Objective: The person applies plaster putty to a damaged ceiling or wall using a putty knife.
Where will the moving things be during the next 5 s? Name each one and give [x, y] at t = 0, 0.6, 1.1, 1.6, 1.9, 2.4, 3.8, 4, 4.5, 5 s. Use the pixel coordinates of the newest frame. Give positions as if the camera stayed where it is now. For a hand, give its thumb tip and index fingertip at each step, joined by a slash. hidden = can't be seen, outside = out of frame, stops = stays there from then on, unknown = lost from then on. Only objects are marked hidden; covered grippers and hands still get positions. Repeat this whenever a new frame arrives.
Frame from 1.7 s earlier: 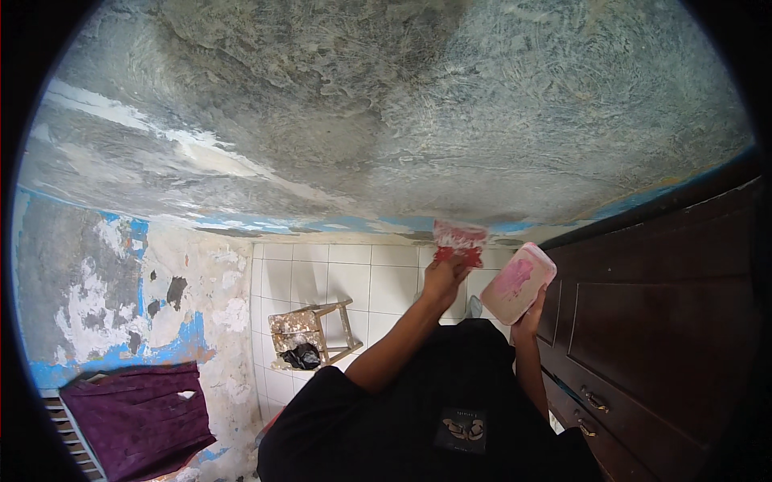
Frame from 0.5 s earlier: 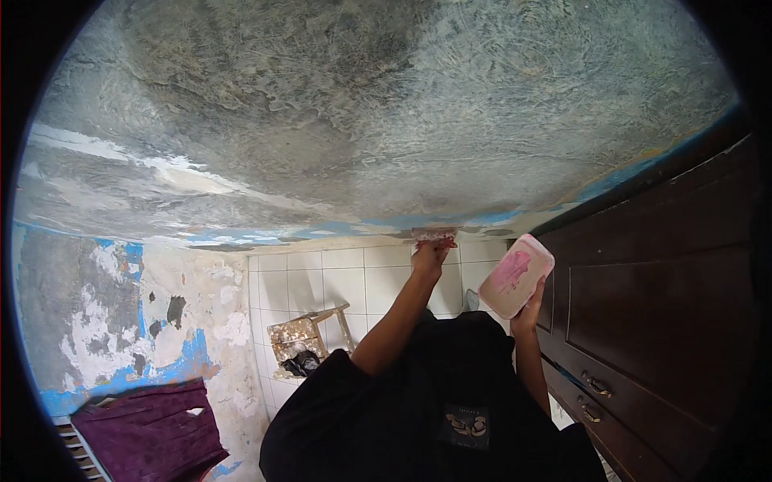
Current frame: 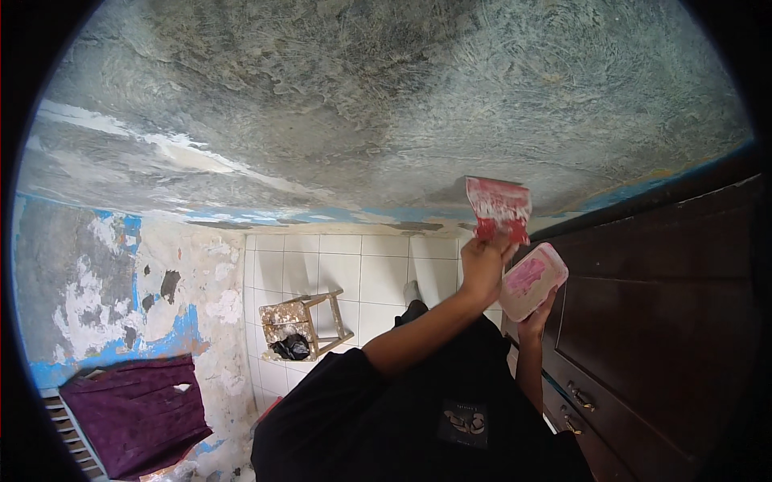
red putty knife: [498, 208] [437, 210] [485, 226] [474, 218] [494, 201] [473, 236] [430, 203] [460, 190] [415, 235] [425, 205]
pink plastic putty tub: [533, 282] [526, 275] [526, 279] [527, 284] [533, 288] [541, 284] hidden [523, 254] [520, 247] [507, 249]
left hand: [501, 231]/[501, 227] [445, 213]/[448, 207] [486, 246]/[488, 239] [480, 225]/[480, 221] [500, 198]/[499, 197] [476, 244]/[479, 240] [435, 201]/[439, 203] [469, 199]/[471, 198] [418, 240]/[421, 238] [427, 212]/[432, 210]

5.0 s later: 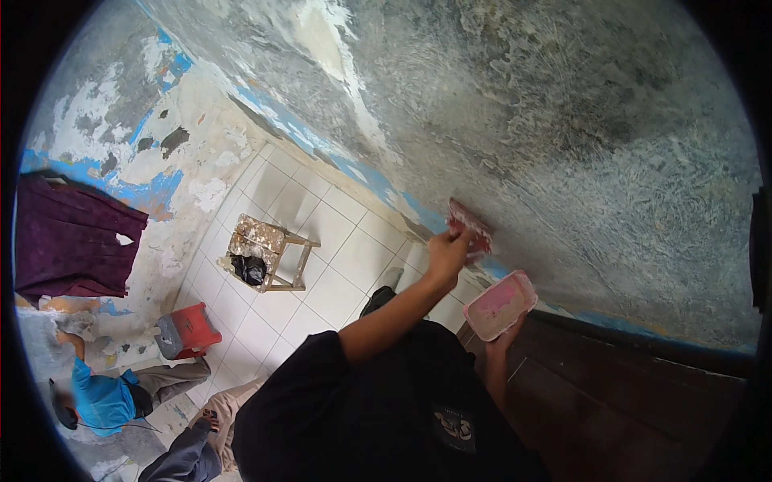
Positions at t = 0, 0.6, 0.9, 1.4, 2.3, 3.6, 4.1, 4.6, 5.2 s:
red putty knife: [470, 228] [443, 204] [431, 224] [433, 210] [449, 192] [454, 290] [407, 281] [369, 273] [371, 286]
pink plastic putty tub: [501, 306] [495, 301] [492, 305] [488, 307] [480, 310] [475, 315] [422, 301] [385, 288] [377, 280]
left hand: [469, 235]/[472, 236] [447, 208]/[450, 212] [419, 236]/[426, 240] [421, 217]/[427, 221] [462, 197]/[452, 192] [446, 298]/[451, 294] [397, 287]/[400, 279] [360, 280]/[361, 274] [357, 282]/[357, 279]
right hand: [525, 311]/[515, 295] [520, 305]/[509, 289] [518, 310]/[508, 293] [514, 312]/[504, 296] [506, 316]/[494, 299] [501, 321]/[488, 304] [450, 308]/[438, 291] [405, 298]/[400, 280] [398, 293]/[398, 276]

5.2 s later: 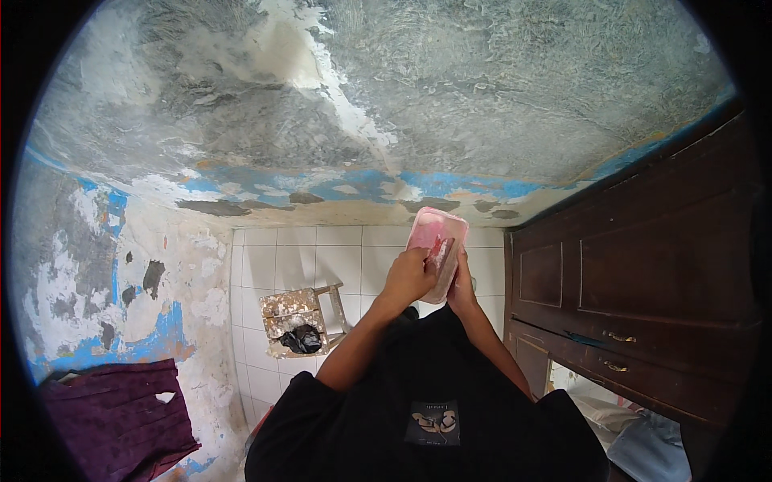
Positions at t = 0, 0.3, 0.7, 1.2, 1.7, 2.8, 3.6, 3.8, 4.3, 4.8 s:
red putty knife: [439, 257] [424, 245] [424, 239] [415, 221] [424, 177] [423, 175] [417, 154] [377, 155] [412, 152] [425, 128]
pink plastic putty tub: [435, 253] [442, 248] [445, 244] [461, 239] [502, 241] hidden [514, 224] [505, 225] [496, 227] [504, 228]
left hand: [426, 261]/[423, 260] [415, 251]/[416, 249] [412, 251]/[415, 247] [403, 235]/[405, 226] [426, 185]/[421, 181] [433, 177]/[427, 177] [432, 164]/[424, 159] [398, 157]/[393, 154] [430, 169]/[426, 162] [442, 134]/[444, 130]
right hand: [462, 249]/[448, 239] [469, 244]/[456, 236] [477, 242]/[460, 232] [492, 241]/[474, 229] [530, 245]/[513, 232] unknown

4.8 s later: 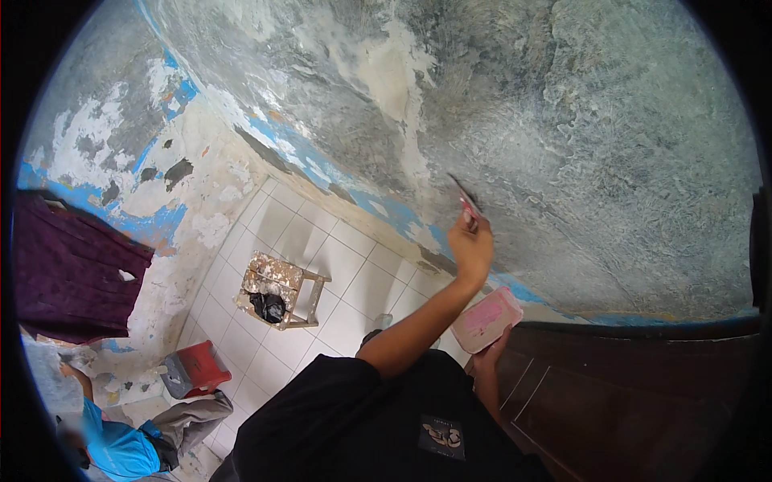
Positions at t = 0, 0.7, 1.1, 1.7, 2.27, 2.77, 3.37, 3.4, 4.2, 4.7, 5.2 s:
red putty knife: [467, 204] [461, 213] [402, 218] [463, 220] [483, 237] [437, 188] [404, 189] [401, 184] [411, 181] [414, 189] [448, 226]
pink plastic putty tub: [487, 319] [487, 326] [485, 318] [485, 317] [494, 326] [494, 323] [490, 323] [488, 321] [456, 320] [445, 323] [463, 331]
left hand: [478, 217]/[481, 214] [466, 222]/[461, 214] [417, 229]/[417, 224] [469, 247]/[471, 237] [482, 261]/[477, 239] [453, 197]/[452, 193] [413, 204]/[413, 199] [412, 197]/[412, 192] [420, 175]/[417, 172] [413, 212]/[411, 202] [455, 226]/[451, 222]
right hand: [509, 326]/[498, 313] [510, 331]/[498, 318] [511, 325]/[499, 312] [507, 323]/[497, 312] [517, 331]/[504, 319] [518, 329]/[508, 315] [514, 329]/[503, 314] [513, 328]/[502, 313] [482, 328]/[473, 313] [469, 332]/[460, 315] [486, 342]/[478, 325]

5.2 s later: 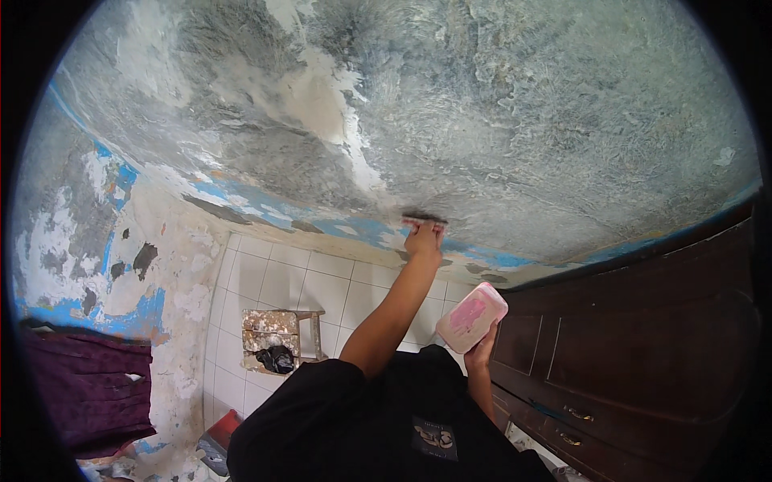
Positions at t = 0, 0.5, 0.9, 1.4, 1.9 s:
red putty knife: [425, 224] [479, 198] [401, 224] [455, 223] [503, 220]
pink plastic putty tub: [472, 318] [490, 305] [495, 299] [504, 297] [517, 295]
left hand: [432, 223]/[426, 220] [488, 225]/[478, 218] [414, 226]/[408, 222] [465, 239]/[459, 234] [515, 226]/[514, 225]
right hand: [497, 321]/[483, 307] [508, 305]/[495, 295] [522, 298]/[507, 289] [526, 295]/[511, 288] [537, 292]/[521, 285]

